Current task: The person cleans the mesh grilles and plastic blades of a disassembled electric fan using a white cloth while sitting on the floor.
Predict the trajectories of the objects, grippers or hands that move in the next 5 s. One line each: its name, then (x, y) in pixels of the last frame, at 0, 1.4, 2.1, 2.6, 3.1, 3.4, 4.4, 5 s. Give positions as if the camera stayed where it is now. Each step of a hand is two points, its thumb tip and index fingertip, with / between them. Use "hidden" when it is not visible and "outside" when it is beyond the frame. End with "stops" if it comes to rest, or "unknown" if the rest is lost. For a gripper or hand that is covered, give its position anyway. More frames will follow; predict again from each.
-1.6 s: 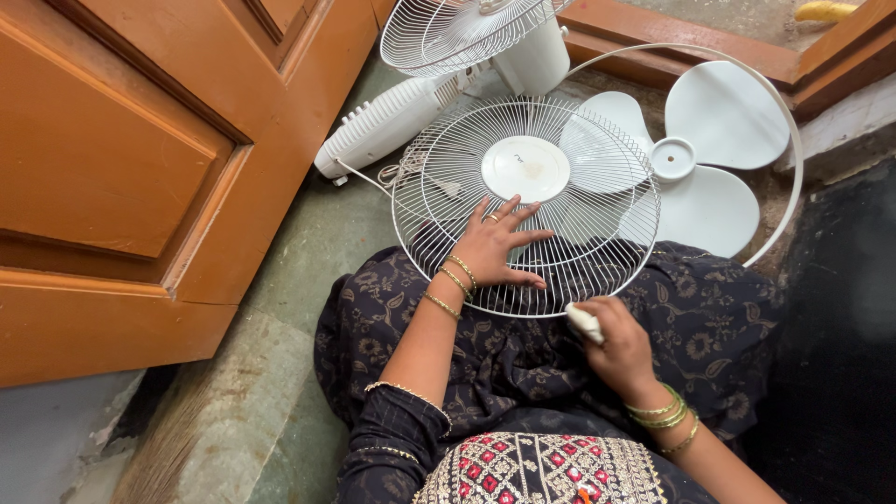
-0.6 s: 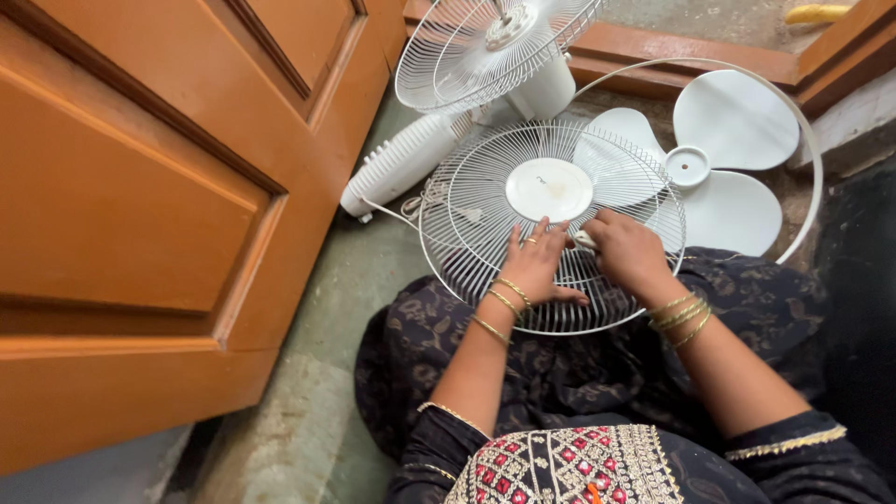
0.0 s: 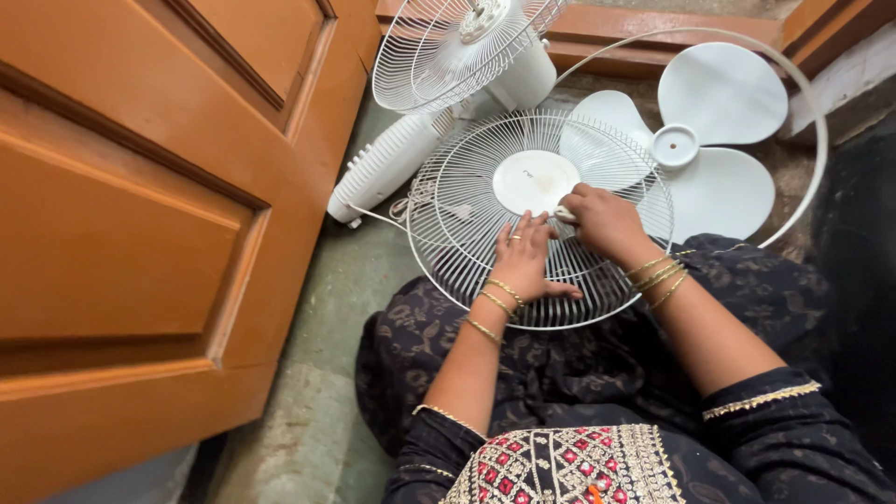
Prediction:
small white cloth: (564, 214) (611, 311) (624, 318) (621, 297) (586, 250) (570, 225) (582, 244) (612, 294)
left hand: (580, 300)/(550, 233) (588, 287)/(561, 222) (604, 281)/(553, 220) (586, 263)/(555, 222) (569, 260)/(556, 223) (570, 262)/(556, 226) (572, 262)/(562, 228) (599, 289)/(601, 250)
right hand: (573, 222)/(566, 211) (628, 314)/(612, 294) (628, 324)/(620, 307) (634, 302)/(620, 280) (600, 250)/(591, 240) (590, 233)/(579, 221) (598, 246)/(586, 241) (624, 297)/(612, 281)

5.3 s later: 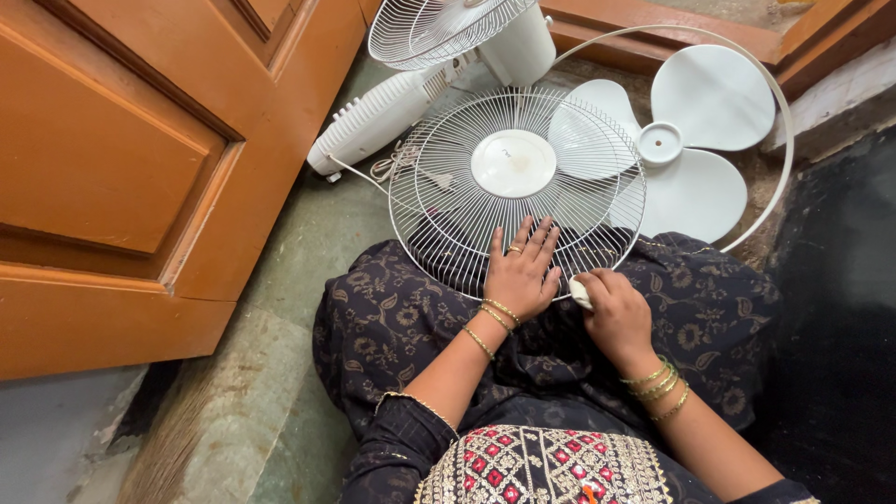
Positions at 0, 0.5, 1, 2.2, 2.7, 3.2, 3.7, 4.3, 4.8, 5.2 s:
small white cloth: (580, 293) (592, 293) (575, 257) (559, 229) (589, 284) (599, 290) (585, 267) (564, 230) (542, 192) (569, 230)
left hand: (558, 269)/(555, 226) (574, 275)/(543, 222) (572, 278)/(536, 221) (572, 280)/(531, 219) (573, 287)/(565, 231) (575, 287)/(565, 231) (575, 290)/(550, 226) (576, 291)/(551, 231) (578, 291)/(547, 225) (575, 291)/(545, 226)
right hand: (587, 297)/(579, 277) (593, 299)/(592, 278) (581, 265)/(573, 246) (575, 240)/(559, 224) (599, 289)/(587, 271) (604, 294)/(597, 275) (594, 271)/(589, 250) (576, 242)/(568, 221) (552, 202)/(547, 190) (582, 239)/(568, 223)

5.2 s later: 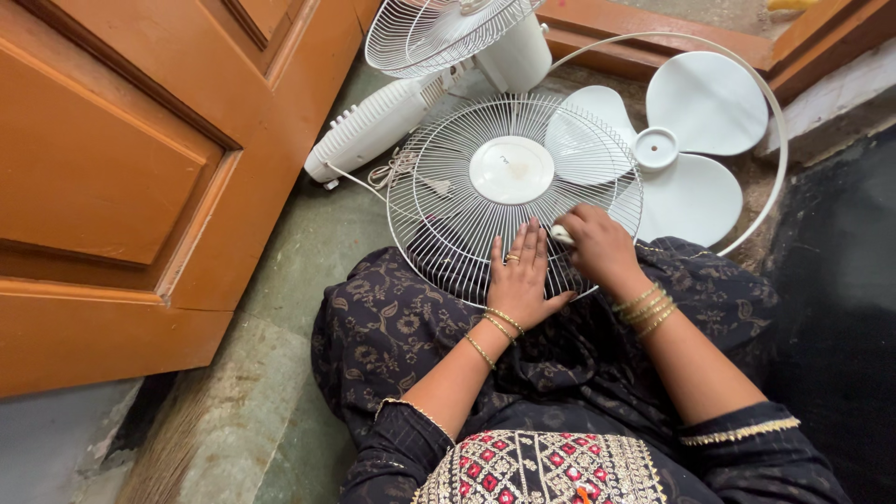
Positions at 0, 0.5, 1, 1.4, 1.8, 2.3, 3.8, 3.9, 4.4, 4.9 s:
small white cloth: (561, 234) (580, 278) (587, 295) (598, 294) (596, 272) (560, 221) (582, 257) (587, 266) (593, 289) (614, 279)
left hand: (570, 294)/(538, 230) (568, 292)/(557, 234) (570, 292)/(559, 237) (570, 292)/(559, 236) (569, 294)/(559, 236) (570, 296)/(557, 242) (568, 294)/(551, 237) (568, 294)/(551, 237) (568, 292)/(550, 235) (580, 309)/(590, 271)
right hand: (575, 242)/(561, 227) (590, 282)/(581, 265) (598, 297)/(589, 281) (596, 299)/(594, 282) (600, 278)/(592, 260) (573, 233)/(562, 217) (592, 265)/(580, 250) (598, 273)/(585, 259) (607, 297)/(596, 278) (612, 281)/(612, 269)

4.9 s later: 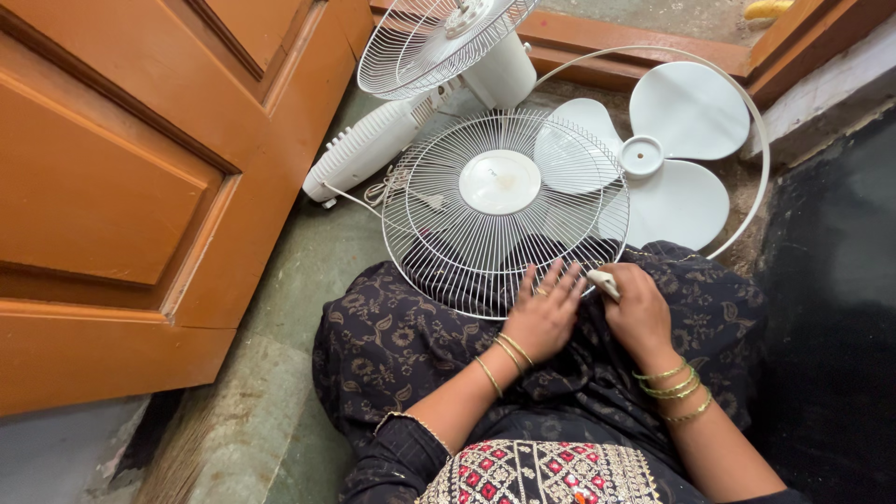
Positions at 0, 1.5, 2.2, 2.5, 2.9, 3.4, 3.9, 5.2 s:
round white wire front fan grille: (504, 210) (498, 211) (500, 222) (500, 220) (486, 223) (487, 225) (493, 207) (494, 219)
small white cloth: (603, 283) (538, 225) (582, 276) (582, 244) (557, 197) (555, 218) (552, 232) (548, 283)
left hand: (573, 314)/(581, 276) (570, 341)/(567, 321) (516, 314)/(529, 294) (499, 303)/(519, 269) (457, 300)/(503, 256) (448, 309)/(487, 277) (462, 278)/(478, 256) (508, 378)/(497, 376)
right hand: (602, 285)/(601, 273) (545, 227)/(539, 220) (592, 285)/(583, 271) (593, 257)/(587, 243) (574, 210)/(569, 201) (561, 234)/(559, 221) (553, 242)/(549, 228) (547, 291)/(535, 261)

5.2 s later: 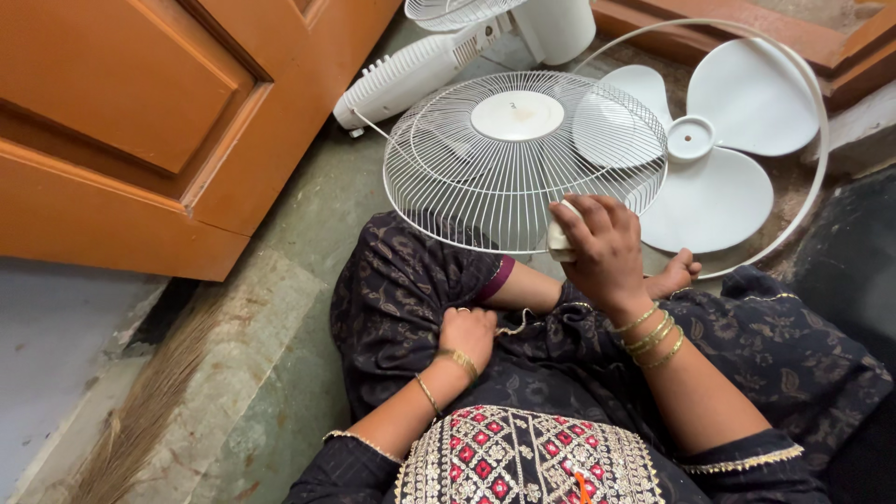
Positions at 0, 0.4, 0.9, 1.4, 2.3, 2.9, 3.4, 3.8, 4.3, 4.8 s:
round white wire front fan grille: (522, 154) (517, 165) (508, 154) (499, 158) (476, 222) (499, 222) (475, 203) (481, 204) stops
small white cloth: (563, 232) (560, 236) (541, 240) (524, 258) (595, 220) (605, 212) (581, 221) (556, 233) (513, 216) (517, 171)
left hand: (501, 328)/(490, 324) (573, 291)/(564, 295) (546, 278)/(545, 234) (486, 254)/(489, 220) (389, 333)/(412, 289) (401, 301)/(434, 273) (388, 239)/(348, 209) (472, 223)/(442, 189) (480, 229)/(447, 192) (480, 229)/(448, 193)
right hand: (560, 242)/(554, 205) (559, 241)/(555, 206) (534, 245)/(537, 207) (528, 271)/(515, 228) (570, 227)/(579, 201) (579, 215)/(591, 194) (566, 225)/(570, 210) (543, 239)/(548, 224) (519, 222)/(508, 206) (513, 183)/(518, 170)

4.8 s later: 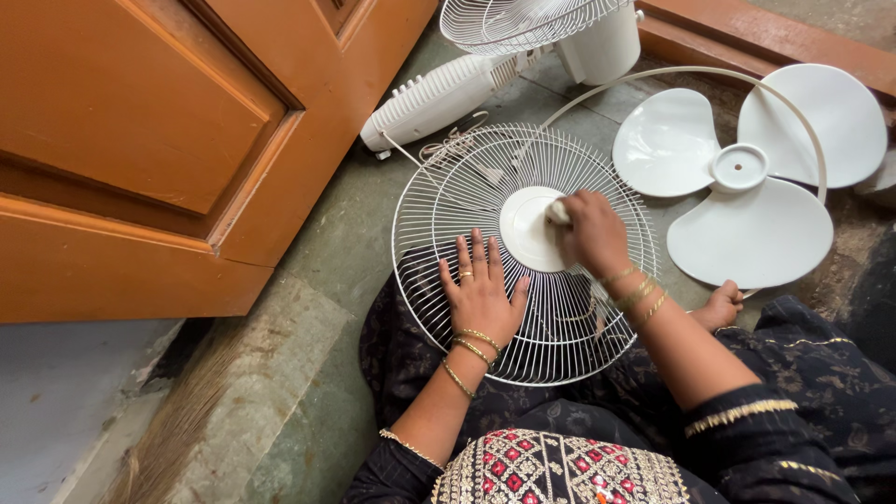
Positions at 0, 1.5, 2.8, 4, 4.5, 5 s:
small white cloth: (557, 211) (545, 216) (536, 183) (558, 240) (566, 250) (602, 246)
right hand: (553, 224)/(558, 211) (541, 223)/(545, 212) (530, 192)/(538, 183) (553, 247)/(562, 238) (557, 248)/(550, 250) (604, 229)/(586, 231)

